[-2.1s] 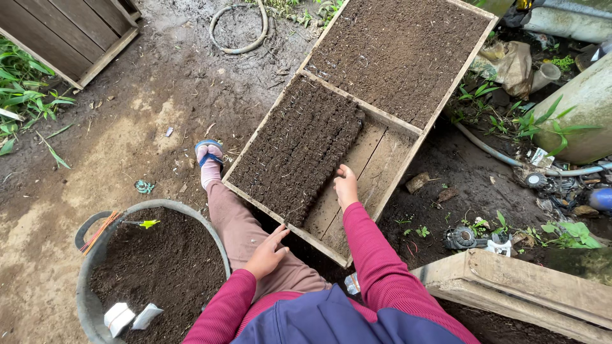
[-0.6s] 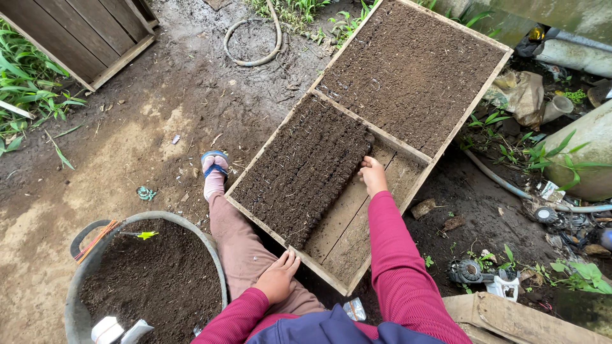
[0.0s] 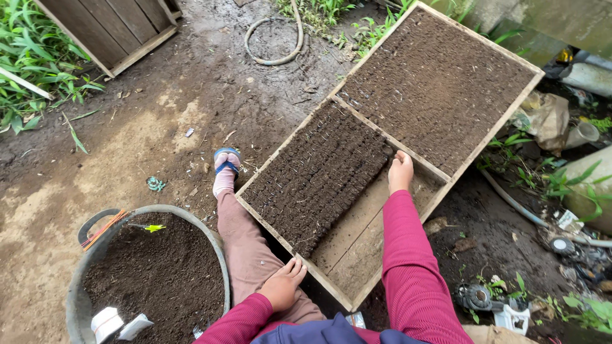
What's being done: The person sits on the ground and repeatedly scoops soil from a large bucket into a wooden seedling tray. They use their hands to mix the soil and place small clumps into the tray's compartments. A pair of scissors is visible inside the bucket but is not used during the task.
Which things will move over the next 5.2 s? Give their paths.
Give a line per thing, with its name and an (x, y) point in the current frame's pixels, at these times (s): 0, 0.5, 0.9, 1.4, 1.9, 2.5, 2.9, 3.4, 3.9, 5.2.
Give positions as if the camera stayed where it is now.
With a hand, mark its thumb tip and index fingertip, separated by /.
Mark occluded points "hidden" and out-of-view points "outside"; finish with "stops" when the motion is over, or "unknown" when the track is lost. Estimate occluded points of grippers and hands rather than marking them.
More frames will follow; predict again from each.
small clear plastic seedling bag: (197, 333) (197, 333) (197, 333) (184, 332) (171, 331) outside outside (157, 343) (168, 332) (367, 165)
left hand: (298, 292)/(306, 267) (297, 293)/(305, 270) (149, 342)/(153, 333) (198, 338)/(192, 336) (173, 317)/(167, 317) (163, 338)/(163, 339) outside (155, 343)/(158, 335) (174, 338)/(172, 336) (290, 259)/(295, 241)
right hand: (397, 161)/(398, 151) (380, 152)/(381, 146) (386, 155)/(389, 155) (390, 154)/(386, 160) (183, 309)/(169, 285) (178, 341)/(176, 335) outside (185, 321)/(187, 310) (139, 302)/(141, 321) (367, 167)/(370, 158)

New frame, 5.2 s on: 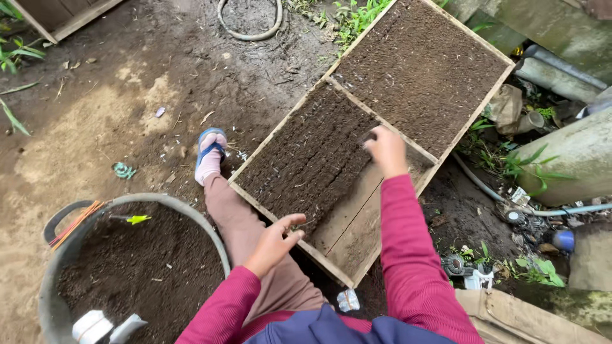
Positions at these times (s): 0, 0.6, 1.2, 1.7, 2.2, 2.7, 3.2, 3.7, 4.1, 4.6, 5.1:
small clear plastic seedling bag: hidden hidden hidden (120, 329) (171, 334) (163, 342) (158, 332) (147, 329) (164, 319) (179, 310) (152, 331)
left hand: (303, 233)/(306, 215) (170, 286)/(171, 277) (125, 329)/(104, 331) (116, 337)/(124, 333) (161, 326)/(156, 332) (160, 333)/(156, 338) (154, 335)/(156, 338) (140, 336)/(148, 324) (159, 328)/(163, 317) (180, 318)/(177, 318) (162, 331)/(161, 319)
right hand: (368, 142)/(370, 134) (379, 131)/(378, 132) (333, 273)/(341, 269) (224, 207)/(224, 215) (171, 323)/(165, 318) (167, 335)/(164, 329) (165, 327)/(162, 325) (177, 307)/(180, 287) (181, 310)/(181, 302) (136, 287)/(139, 313) (152, 319)/(132, 322)

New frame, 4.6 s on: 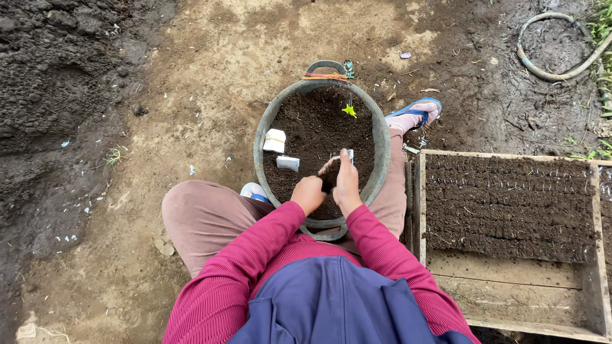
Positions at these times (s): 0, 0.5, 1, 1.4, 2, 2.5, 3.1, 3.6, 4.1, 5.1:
small clear plastic seedling bag: (325, 187) (316, 181) (335, 180) (598, 250) outside hidden hidden hidden hidden hidden
small clear plastic seedling bag: (348, 157) (348, 157) (348, 157) (348, 157) (348, 157) (348, 157) (348, 157) (348, 157) (344, 157) (326, 192)
left hand: (322, 193)/(318, 191) (316, 188)/(317, 180) (329, 187)/(332, 181) (433, 223)/(441, 222) (423, 210)/(426, 210) (422, 207)/(426, 206) (415, 202)/(419, 202) (390, 193)/(395, 191) (335, 158)/(338, 154) (323, 182)/(323, 174)
right hand: (343, 150)/(328, 165) (330, 177)/(320, 165) (339, 186)/(338, 173) (591, 250)/(603, 246) (611, 255)/outside (611, 270)/outside (585, 271)/(593, 263) (511, 244)/(521, 253) (440, 239)/(447, 249) (326, 177)/(327, 180)

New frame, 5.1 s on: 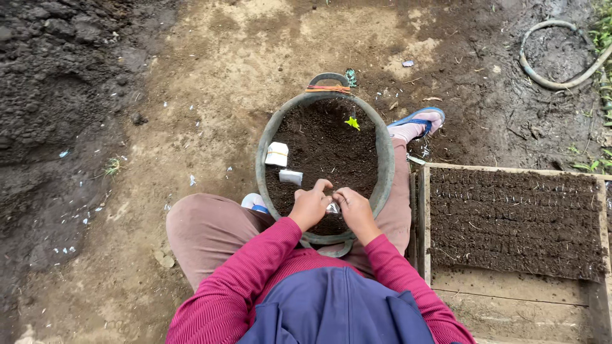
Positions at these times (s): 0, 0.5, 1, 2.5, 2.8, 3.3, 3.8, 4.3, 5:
small clear plastic seedling bag: (332, 206) (320, 210) (293, 193) (300, 209) (302, 209) (330, 207) (330, 202) (324, 202) (450, 275)
left hand: (330, 199)/(330, 190) (309, 208)/(311, 210) (282, 190)/(290, 187) (293, 211)/(300, 205) (297, 212)/(303, 205) (327, 210)/(330, 209) (329, 212)/(326, 214) (317, 208)/(323, 195) (400, 266)/(409, 258)
right hand: (334, 194)/(334, 197) (328, 212)/(329, 210) (295, 136)/(290, 129) (338, 167)/(353, 167) (338, 170)/(340, 173) (338, 173)/(337, 174) (347, 170)/(333, 185) (319, 216)/(320, 191) (451, 281)/(460, 274)

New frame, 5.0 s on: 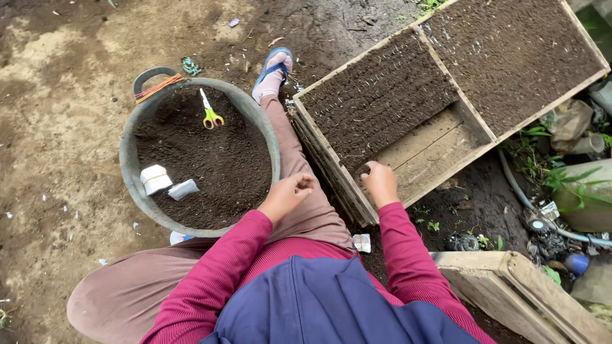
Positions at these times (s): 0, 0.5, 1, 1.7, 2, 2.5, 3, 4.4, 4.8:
small clear plastic seedling bag: hidden hidden hidden (222, 201) (215, 208) (206, 204) (221, 196) (224, 176) (235, 174)
left hand: (310, 192)/(313, 181) (194, 194)/(194, 187) (158, 190)/(162, 192) (212, 192)/(209, 190) (209, 197)/(205, 199) (197, 201)/(204, 203) (216, 199)/(221, 194) (218, 194)/(207, 175) (228, 173)/(226, 164)
right hand: (360, 174)/(363, 164) (352, 176)/(354, 169) (261, 178)/(259, 165) (217, 192)/(218, 190) (218, 195)/(210, 194) (216, 198)/(209, 199) (208, 165)/(210, 164) (230, 179)/(221, 165) (235, 178)/(229, 166)

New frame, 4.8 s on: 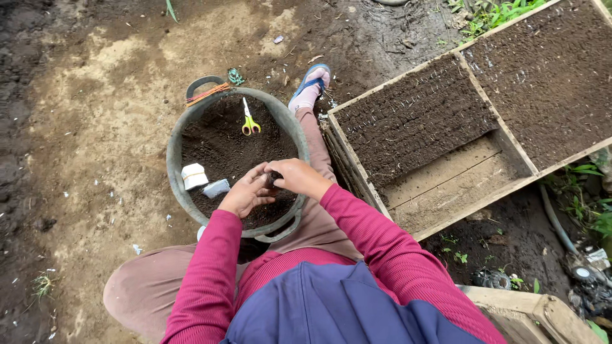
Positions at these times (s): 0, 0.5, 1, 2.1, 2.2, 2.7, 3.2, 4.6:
small clear plastic seedling bag: (274, 179) (286, 181) (396, 185) hidden hidden hidden hidden hidden
small clear plastic seedling bag: hidden (277, 172) (374, 199) (278, 201) (273, 206) (247, 198) (254, 198) (316, 185)
left hand: (267, 177)/(266, 168) (276, 175)/(277, 175) (368, 193)/(368, 190) (272, 198)/(268, 190) (266, 200)/(263, 197) (241, 198)/(245, 201) (249, 201)/(251, 196) (316, 196)/(315, 183)
right hand: (274, 182)/(269, 170) (292, 184)/(287, 175) (395, 189)/(395, 183) (266, 192)/(271, 188) (263, 201)/(266, 196) (252, 203)/(251, 202) (251, 182)/(252, 177) (323, 190)/(318, 179)

